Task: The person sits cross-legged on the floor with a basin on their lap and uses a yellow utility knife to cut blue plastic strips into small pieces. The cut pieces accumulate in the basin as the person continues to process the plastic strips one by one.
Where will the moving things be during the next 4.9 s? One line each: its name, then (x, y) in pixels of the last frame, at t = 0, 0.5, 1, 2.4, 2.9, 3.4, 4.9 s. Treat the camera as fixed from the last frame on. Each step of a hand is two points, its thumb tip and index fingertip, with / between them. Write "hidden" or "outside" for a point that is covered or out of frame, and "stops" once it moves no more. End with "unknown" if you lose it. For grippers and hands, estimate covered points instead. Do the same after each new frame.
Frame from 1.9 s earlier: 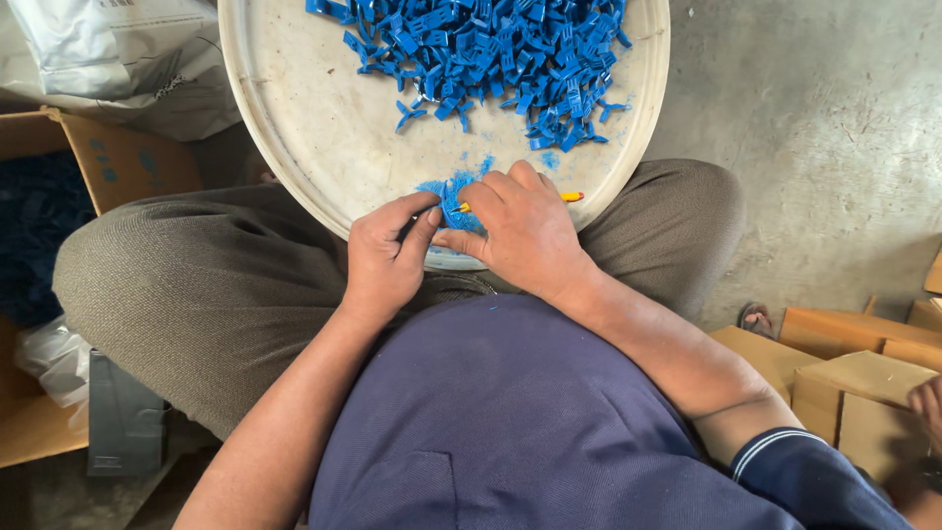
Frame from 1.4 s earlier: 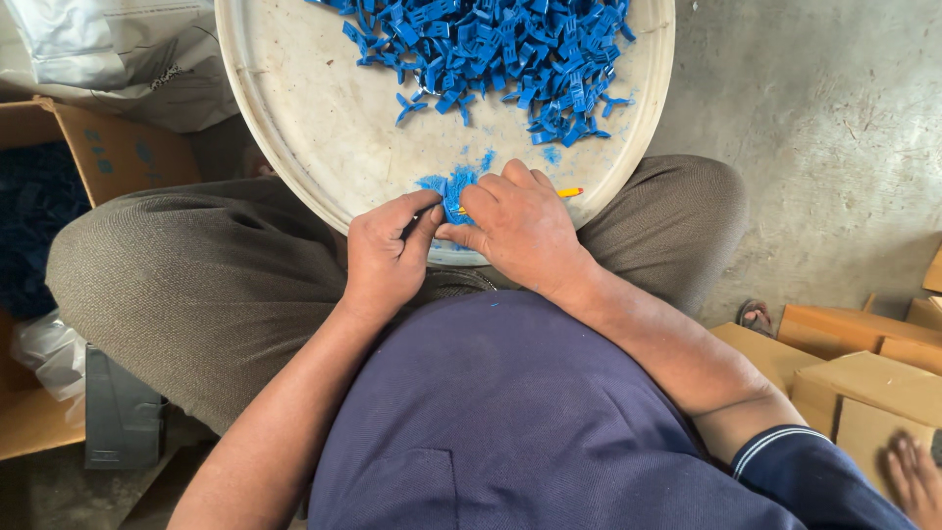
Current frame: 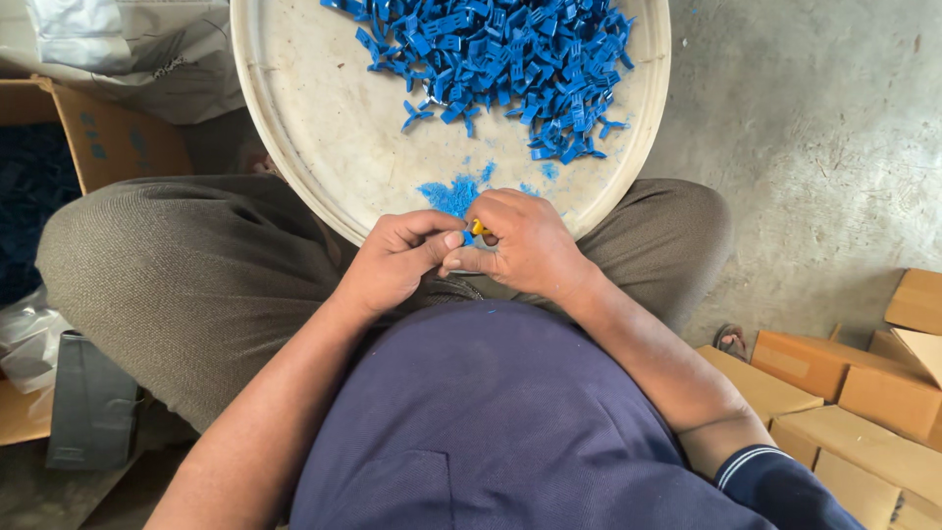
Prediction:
yellow utility knife: (478, 227) (484, 238) (485, 148) (478, 218) (478, 225) (486, 221) (486, 229)
blue plastic clip: (417, 115) (417, 115) (424, 121) (463, 228) (465, 230) (452, 236) (464, 226)
left hand: (457, 237)/(471, 241) (457, 235)/(468, 246) (403, 178)/(403, 173) (450, 226)/(462, 229) (448, 226)/(461, 229) (445, 218)/(457, 222) (452, 222)/(462, 229)
right hand: (443, 267)/(483, 231) (446, 265)/(490, 240) (439, 158)/(429, 138) (443, 246)/(480, 223) (441, 246)/(485, 230) (449, 236)/(486, 228) (446, 246)/(488, 231)

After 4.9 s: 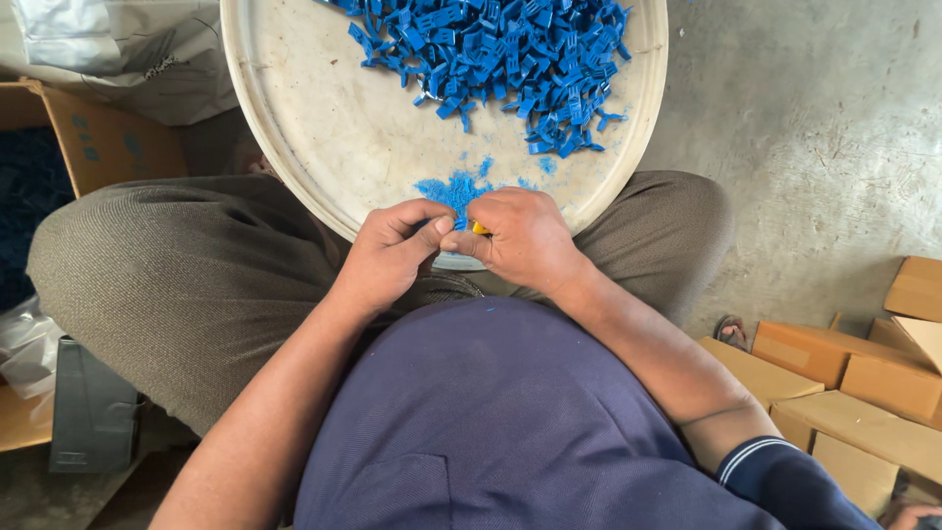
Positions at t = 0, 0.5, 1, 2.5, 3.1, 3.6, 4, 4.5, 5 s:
yellow utility knife: (480, 228) (477, 226) (480, 232) (468, 224) (523, 204) (522, 208) (524, 206) (496, 155) (476, 149)
blue plastic clip: (458, 225) (461, 234) (463, 233) (452, 220) (449, 212) (451, 212) (449, 211) (375, 196) hidden
left hand: (446, 222)/(456, 229) (448, 228)/(463, 231) (448, 228)/(463, 233) (442, 220)/(446, 210) (438, 214)/(439, 202) (442, 216)/(442, 203) (436, 214)/(440, 202) (407, 202)/(393, 166) (408, 186)/(410, 200)
right hand: (440, 247)/(482, 230) (438, 255)/(486, 230) (439, 259)/(487, 235) (430, 254)/(477, 230) (443, 244)/(471, 199) (446, 245)/(477, 219) (442, 241)/(482, 219) (474, 164)/(479, 141) (449, 158)/(457, 146)

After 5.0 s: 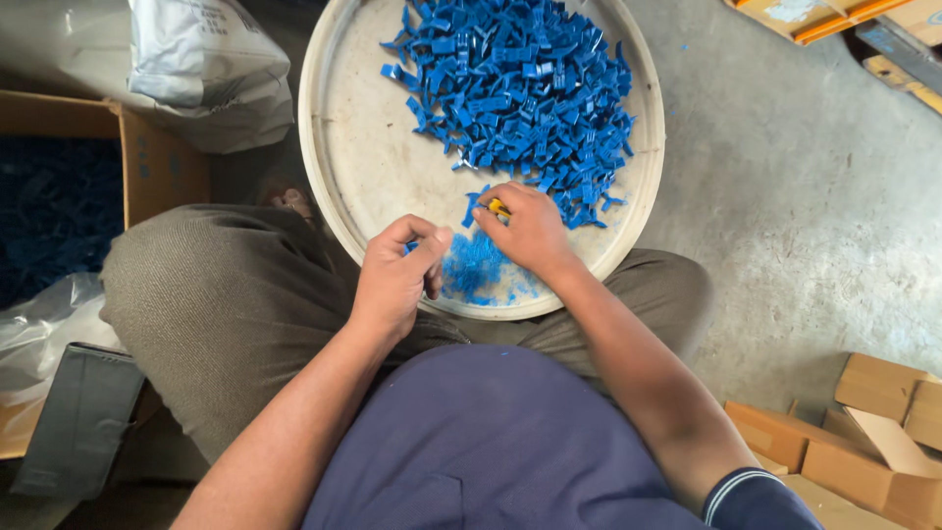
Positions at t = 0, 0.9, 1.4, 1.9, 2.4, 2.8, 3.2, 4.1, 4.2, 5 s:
yellow utility knife: (499, 209) (497, 264) (494, 279) (495, 280) (502, 273) (509, 255) (493, 264) (498, 284) (500, 278) (538, 262)
blue plastic clip: (474, 205) (480, 274) (478, 273) (481, 281) (475, 272) (475, 256) (479, 266) (478, 270) (477, 268) (477, 260)
left hand: (442, 234)/(440, 246) (469, 269)/(475, 278) (468, 268)/(470, 278) (472, 274)/(477, 281) (464, 265)/(471, 273) (461, 258)/(471, 252) (470, 267)/(472, 254) stops
right hand: (474, 214)/(483, 205) (466, 294)/(492, 263) (461, 293)/(499, 279) (459, 297)/(500, 285) (469, 284)/(491, 273) (479, 267)/(485, 239) (459, 295)/(499, 270) (459, 298)/(503, 288) (462, 293)/(501, 280) (471, 287)/(502, 269)

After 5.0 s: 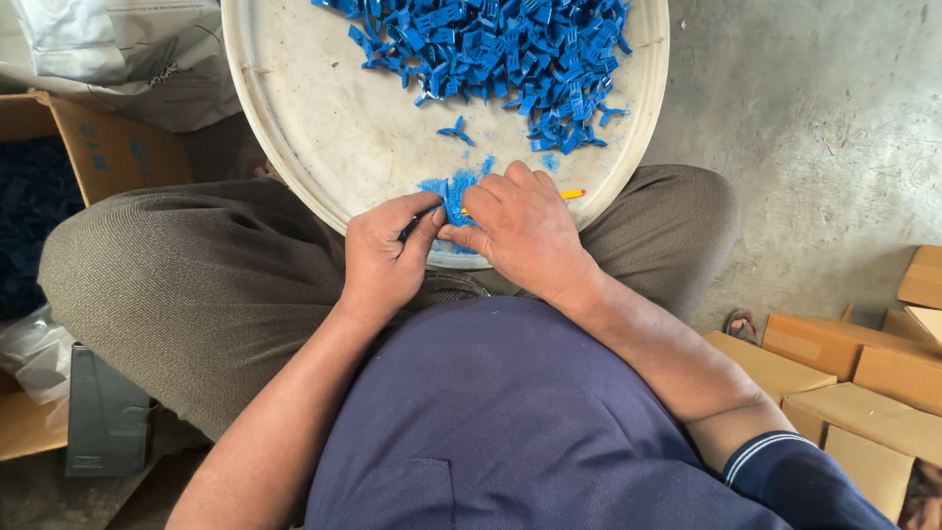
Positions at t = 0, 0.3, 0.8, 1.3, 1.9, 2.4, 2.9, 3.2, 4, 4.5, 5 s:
yellow utility knife: (520, 203) (523, 200) (514, 205) (499, 202) (479, 225) (479, 231) (488, 216) (505, 199) (480, 205) (480, 198) (474, 203)
blue plastic clip: (449, 211) (449, 210) (445, 205) (450, 216) (465, 236) (466, 237) (459, 226) (463, 233) (457, 225) stops
left hand: (440, 213)/(438, 200) (440, 215)/(441, 200) (434, 212)/(440, 201) (449, 225)/(457, 208) (452, 235)/(465, 242) (452, 234)/(465, 243) (441, 223)/(459, 226) (441, 225)/(462, 235) (451, 245)/(459, 226) stops
right hand: (447, 241)/(478, 217) (449, 241)/(485, 224) (450, 239)/(455, 202) (463, 208)/(466, 206) (446, 260)/(483, 229) (444, 262)/(488, 234) (451, 248)/(472, 214) (469, 213)/(479, 212) (440, 262)/(472, 208) (437, 263)/(472, 195) (436, 263)/(474, 207)

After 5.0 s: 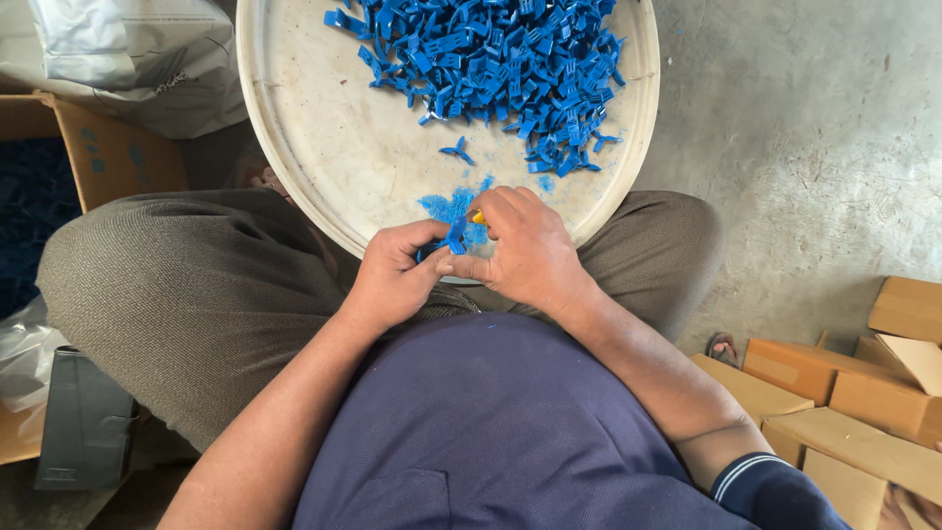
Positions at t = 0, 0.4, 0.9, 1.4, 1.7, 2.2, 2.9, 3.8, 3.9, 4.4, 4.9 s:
yellow utility knife: (477, 216) (476, 236) (473, 237) (532, 202) (491, 156) (499, 176) (474, 239) (479, 251) (479, 250) (488, 236) (489, 222)
blue plastic clip: (456, 236) (456, 233) (454, 237) (417, 258) (392, 219) (406, 228) hidden hidden hidden hidden hidden
blue plastic clip: (458, 150) (458, 150) (458, 150) (458, 150) (461, 159) (459, 197) (463, 247) (467, 254) (467, 254) (450, 246) (454, 235)
left hand: (452, 254)/(460, 241) (455, 254)/(461, 239) (455, 248)/(457, 238) (410, 202)/(427, 186) (427, 204)/(421, 194) (451, 227)/(439, 194) (451, 246)/(457, 254) (454, 250)/(463, 260) (453, 248)/(462, 259) (445, 235)/(455, 237) (443, 231)/(451, 224)
right hand: (438, 273)/(476, 221) (440, 268)/(477, 242) (438, 273)/(470, 237) (490, 207)/(492, 193) (467, 161)/(469, 144) (467, 185)/(475, 181) (443, 269)/(481, 241) (441, 280)/(489, 257) (442, 280)/(488, 257) (457, 247)/(474, 238) (452, 263)/(475, 218)

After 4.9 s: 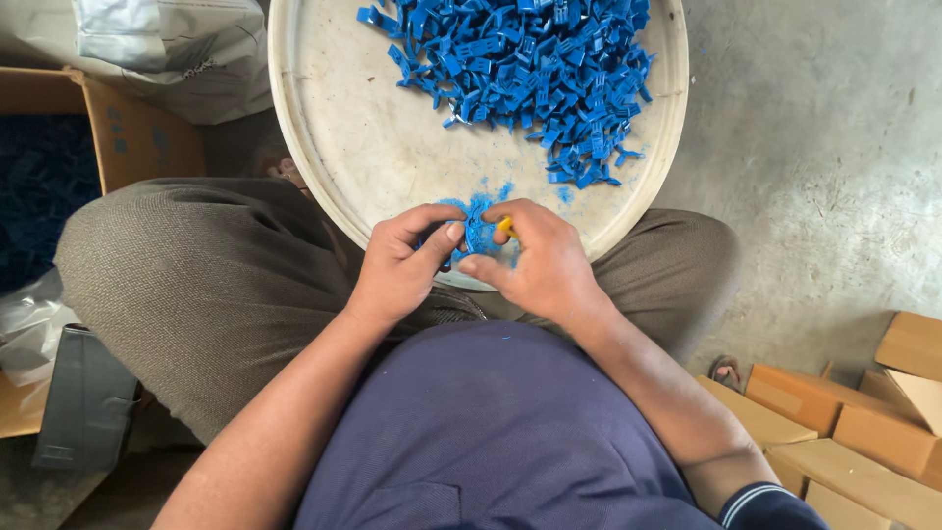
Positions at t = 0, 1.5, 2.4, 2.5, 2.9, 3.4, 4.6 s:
yellow utility knife: (505, 225) (540, 230) (547, 229) (553, 228) (545, 232) (523, 233) (500, 251)
blue plastic clip: (468, 236) (474, 226) (475, 231) (475, 229) (470, 226) (474, 231) (484, 251)
left hand: (457, 231)/(465, 225) (462, 230)/(461, 217) (465, 234)/(464, 221) (462, 233)/(462, 221) (460, 230)/(463, 218) (471, 246)/(475, 224) (470, 248)/(477, 250)
right hand: (465, 264)/(491, 220) (464, 257)/(491, 218) (473, 259)/(509, 246) (471, 261)/(512, 247) (476, 259)/(494, 224) (484, 235)/(488, 232) (462, 269)/(507, 256)

